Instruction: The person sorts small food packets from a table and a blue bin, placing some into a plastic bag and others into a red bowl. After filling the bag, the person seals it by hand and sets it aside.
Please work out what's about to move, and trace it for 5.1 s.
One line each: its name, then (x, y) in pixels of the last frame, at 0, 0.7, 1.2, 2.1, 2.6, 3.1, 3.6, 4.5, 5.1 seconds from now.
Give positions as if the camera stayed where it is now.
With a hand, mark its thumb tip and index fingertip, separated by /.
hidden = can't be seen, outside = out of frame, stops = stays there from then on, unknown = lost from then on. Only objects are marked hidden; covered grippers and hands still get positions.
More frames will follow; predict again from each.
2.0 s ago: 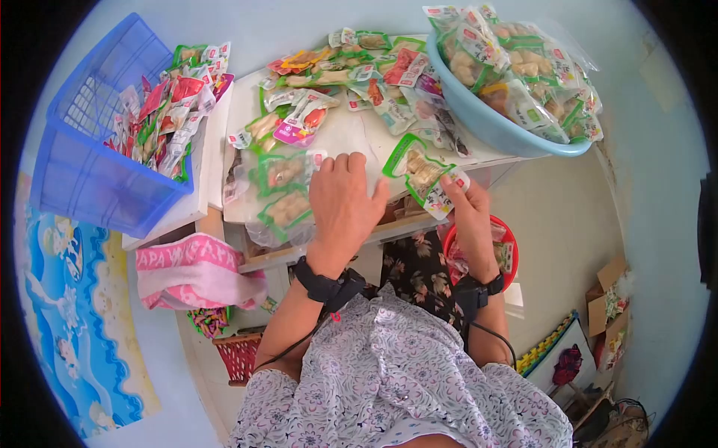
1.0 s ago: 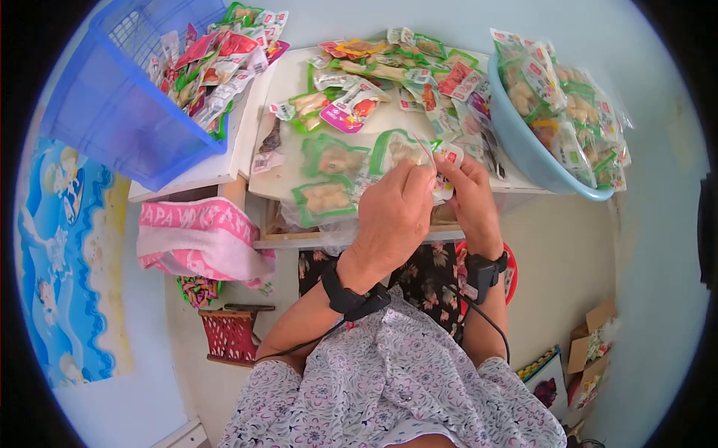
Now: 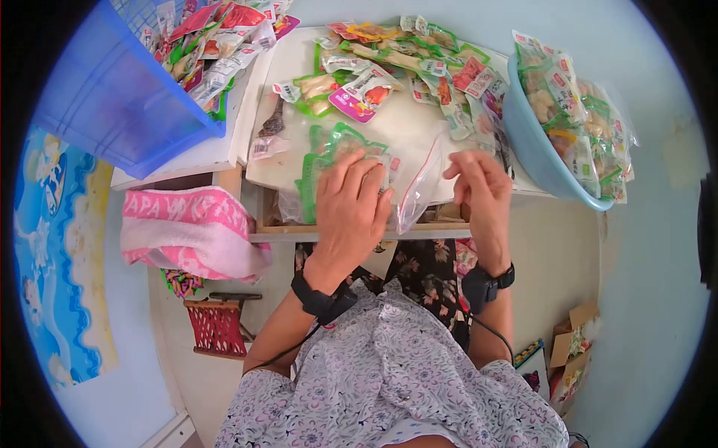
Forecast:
clear zip bag with green packets: (368, 174) (347, 171) (335, 101) (388, 109) (378, 139) (386, 128) (385, 148) (414, 129) (417, 122)
left hand: (383, 192)/(383, 169) (387, 197)/(380, 171) (363, 180)/(359, 148) (381, 152)/(364, 123) (382, 178)/(371, 146) (395, 182)/(381, 135) (384, 187)/(375, 150) (342, 71)/(354, 61) (317, 48)/(330, 34)
right hand: (465, 158)/(449, 158) (415, 167)/(445, 120) (386, 51)/outside (490, 107)/(531, 62) (414, 185)/(437, 115) (419, 189)/(420, 139) (419, 185)/(426, 137) (501, 101)/(481, 85) (526, 92)/(518, 77)

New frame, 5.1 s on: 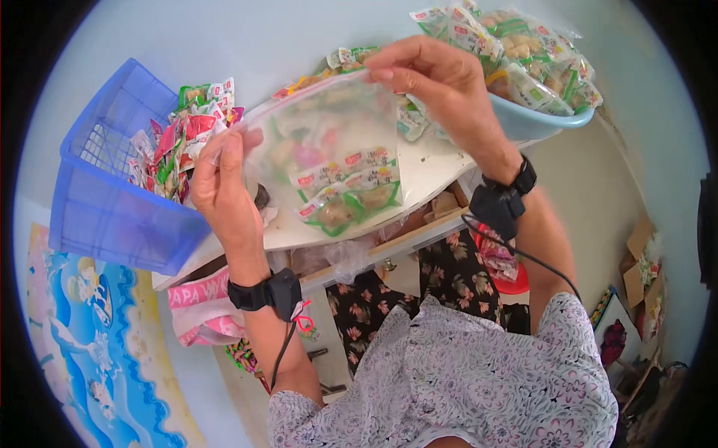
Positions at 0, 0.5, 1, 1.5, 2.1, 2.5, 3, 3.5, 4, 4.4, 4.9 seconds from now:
left hand: (230, 142)/(235, 127) (240, 146)/(250, 135) (242, 147)/(246, 128) (285, 176)/(267, 134) (318, 180)/(313, 167) (302, 168)/(295, 168) (261, 161)/(261, 147) (242, 149)/(250, 139) (243, 149)/(253, 140) (246, 153)/(257, 144) (330, 188)/(312, 146)
right hand: (385, 71)/(373, 65) (390, 70)/(372, 57) (377, 83)/(363, 73) (365, 88)/(352, 91) (384, 121)/(372, 112) (380, 130)/(373, 136) (373, 107)/(360, 101) (381, 83)/(367, 90) (380, 79)/(366, 87) (387, 76)/(376, 79) (382, 73)/(366, 83)

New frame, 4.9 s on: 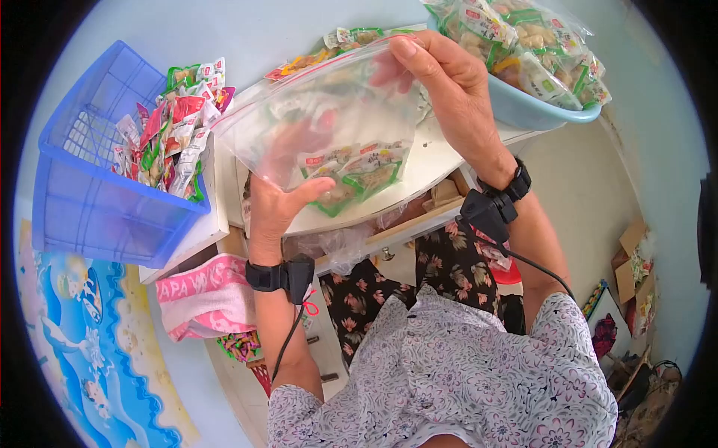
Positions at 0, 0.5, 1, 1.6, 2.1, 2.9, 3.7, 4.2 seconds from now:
clear zip bag with green packets: (334, 125) (326, 126) (323, 136) (311, 143) (366, 150) (339, 133) (328, 128) (340, 136)
left hand: (330, 173)/(310, 127) (312, 165)/(311, 159) (343, 190)/(330, 157) (357, 207)/(328, 160) (352, 191)/(334, 156) (352, 180)/(339, 156) (327, 167)/(289, 136) (356, 179)/(337, 127)
right hand: (399, 47)/(377, 58) (377, 173)/(375, 132) (369, 181)/(369, 138) (365, 173)/(353, 127) (389, 174)/(379, 137) (387, 173)/(378, 147) (359, 107)/(366, 127) (358, 119)/(371, 133)

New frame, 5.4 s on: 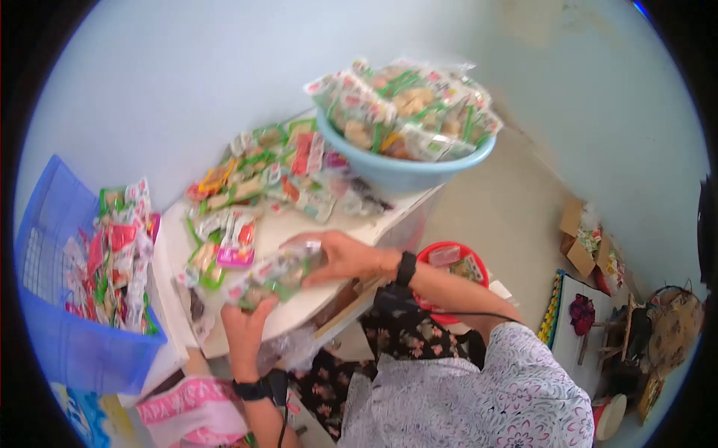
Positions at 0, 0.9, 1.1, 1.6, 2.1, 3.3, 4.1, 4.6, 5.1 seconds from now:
clear zip bag with green packets: (273, 278) (269, 270) (325, 266) (477, 259) (467, 289) (459, 282) stops
empty clear zip bag: (292, 349) (292, 349) (292, 349) (292, 349) (292, 349) (292, 349) (288, 344) (300, 282) (287, 292)
left hand: (272, 298)/(264, 285) (271, 295)/(256, 282) (271, 296)/(253, 267) (246, 288)/(233, 270) (236, 287)/(222, 275) (234, 285)/(226, 275) (217, 304)/(217, 287) (226, 344)/(231, 297) (241, 322)/(247, 306)
right hand: (307, 286)/(289, 247) (270, 268)/(290, 251) (335, 250)/(339, 236) (489, 250)/(492, 256) (476, 288)/(480, 296) (438, 268)/(436, 272) (309, 340)/(296, 332) (348, 220)/(341, 226) (310, 282)/(309, 250)

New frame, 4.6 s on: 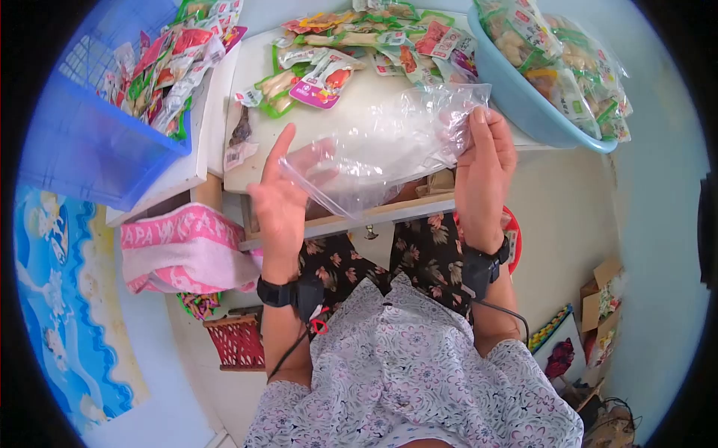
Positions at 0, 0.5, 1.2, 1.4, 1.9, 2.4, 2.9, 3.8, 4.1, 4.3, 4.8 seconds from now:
empty clear zip bag: (387, 146) (364, 151) (354, 152) (356, 150) (279, 152) (393, 130) (372, 129) (349, 128) stops
left hand: (266, 174)/(296, 127) (295, 157)/(308, 144) (272, 158)/(287, 144) (253, 164)/(266, 151) (269, 132)/(255, 102) (356, 119)/(333, 78) (371, 165)/(351, 118) (322, 172)/(300, 130) (303, 169)/(280, 133) (290, 173)/(268, 145) (364, 172)/(346, 131)
right hand: (480, 111)/(469, 113) (398, 152)/(412, 120) (438, 130)/(436, 119) (444, 121)/(438, 116) (415, 142)/(406, 137) (406, 145)/(422, 107) (417, 138)/(420, 101) (389, 152)/(401, 114) (399, 145)/(409, 112) stops

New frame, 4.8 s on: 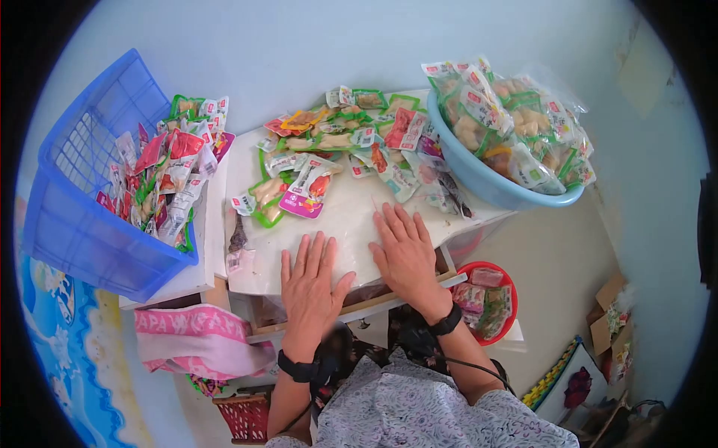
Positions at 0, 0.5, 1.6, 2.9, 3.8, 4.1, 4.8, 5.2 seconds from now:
green-edged packet with pale strips: (261, 194) (261, 194) (270, 193) (435, 214) (458, 248) (451, 246) (412, 262) (423, 233)
left hand: (349, 275)/(330, 241) (325, 276)/(306, 247) (279, 215)/(261, 185) (400, 254)/(400, 243) (398, 242)/(376, 240) (383, 245)/(372, 246) (359, 246)/(361, 251) (365, 251)/(367, 255)

